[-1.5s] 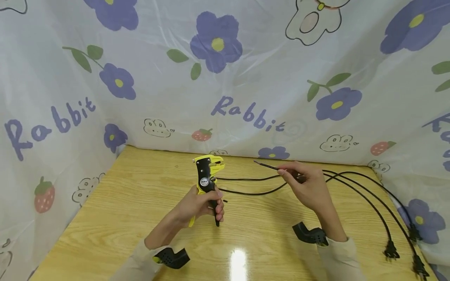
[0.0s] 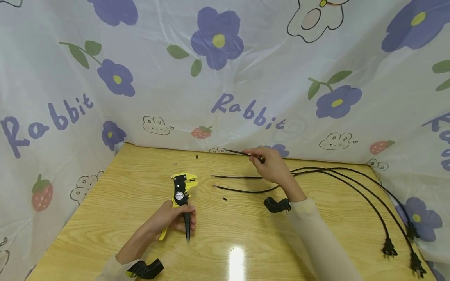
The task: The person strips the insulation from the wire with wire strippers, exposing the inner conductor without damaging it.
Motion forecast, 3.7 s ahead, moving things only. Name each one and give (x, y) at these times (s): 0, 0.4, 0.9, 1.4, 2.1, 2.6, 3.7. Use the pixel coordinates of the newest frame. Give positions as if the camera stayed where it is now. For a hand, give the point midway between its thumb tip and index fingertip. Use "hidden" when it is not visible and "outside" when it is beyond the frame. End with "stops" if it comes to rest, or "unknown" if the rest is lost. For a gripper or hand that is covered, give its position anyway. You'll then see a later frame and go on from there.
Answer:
yellow and black wire stripper: (180, 197) (182, 204) (184, 209) (184, 208) (181, 208) stops
left hand: (190, 210) (190, 218) (188, 222) (184, 219) (179, 213) (178, 214) (175, 184)
right hand: (239, 154) (232, 150) (224, 161) (224, 168) (224, 169) (227, 168) (250, 166)

